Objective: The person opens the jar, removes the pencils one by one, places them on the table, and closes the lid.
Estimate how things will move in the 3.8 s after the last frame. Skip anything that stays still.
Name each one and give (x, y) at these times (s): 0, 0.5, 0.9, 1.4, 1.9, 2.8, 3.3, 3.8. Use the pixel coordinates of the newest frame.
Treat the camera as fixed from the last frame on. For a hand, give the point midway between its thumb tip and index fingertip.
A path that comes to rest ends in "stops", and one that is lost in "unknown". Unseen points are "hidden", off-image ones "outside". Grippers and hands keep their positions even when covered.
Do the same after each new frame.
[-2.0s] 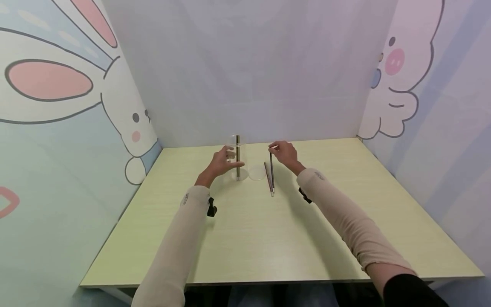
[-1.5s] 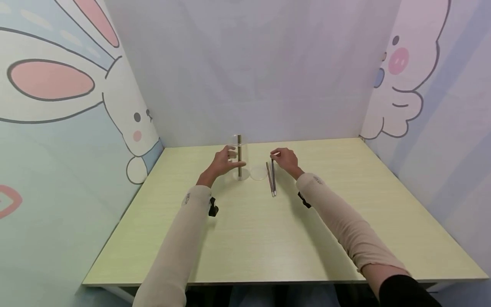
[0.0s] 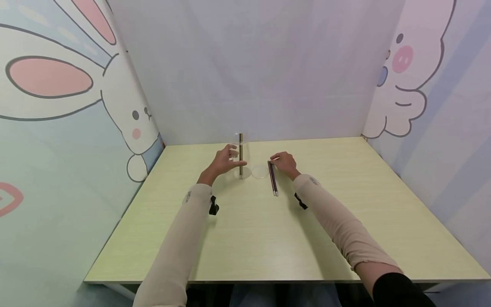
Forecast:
right hand: (271, 161) (271, 159) (269, 149) (262, 138) (254, 130) (240, 133) (238, 135) (238, 136)

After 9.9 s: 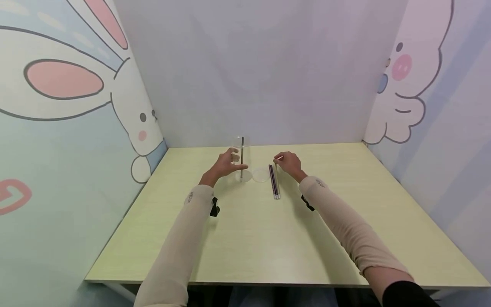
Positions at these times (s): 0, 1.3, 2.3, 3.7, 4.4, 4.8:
right hand: (275, 160) (273, 165) (276, 164) (259, 136) (244, 136) (241, 139)

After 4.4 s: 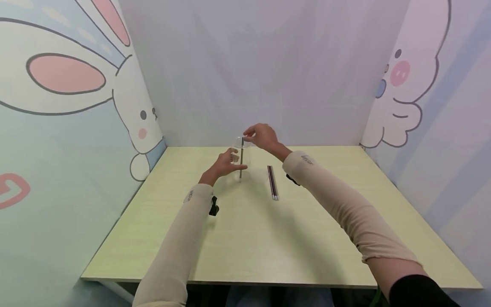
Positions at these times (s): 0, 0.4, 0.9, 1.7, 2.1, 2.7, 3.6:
black pencil: (242, 158) (241, 158) (240, 158) (240, 159) (240, 158) (240, 153) (245, 129)
right hand: (244, 136) (241, 138) (239, 139) (238, 140) (238, 140) (237, 133) (242, 102)

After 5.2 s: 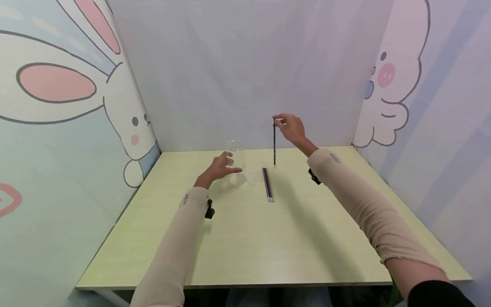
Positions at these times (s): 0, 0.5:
black pencil: (275, 143) (274, 163)
right hand: (274, 118) (273, 141)

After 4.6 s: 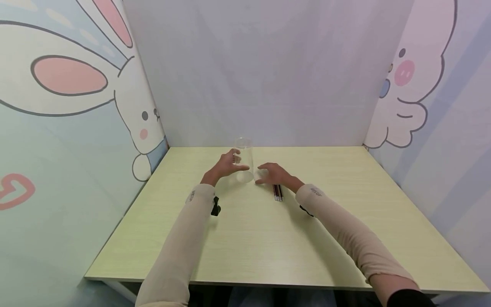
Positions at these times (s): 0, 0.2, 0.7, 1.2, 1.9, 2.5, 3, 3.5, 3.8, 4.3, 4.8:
translucent round jar lid: (262, 176) (262, 176) (262, 166) (264, 141) (246, 138) (243, 141) stops
right hand: (258, 176) (258, 177) (259, 166) (260, 141) (240, 138) (237, 141) (237, 142) (237, 140) (237, 140) (246, 139) (240, 138)

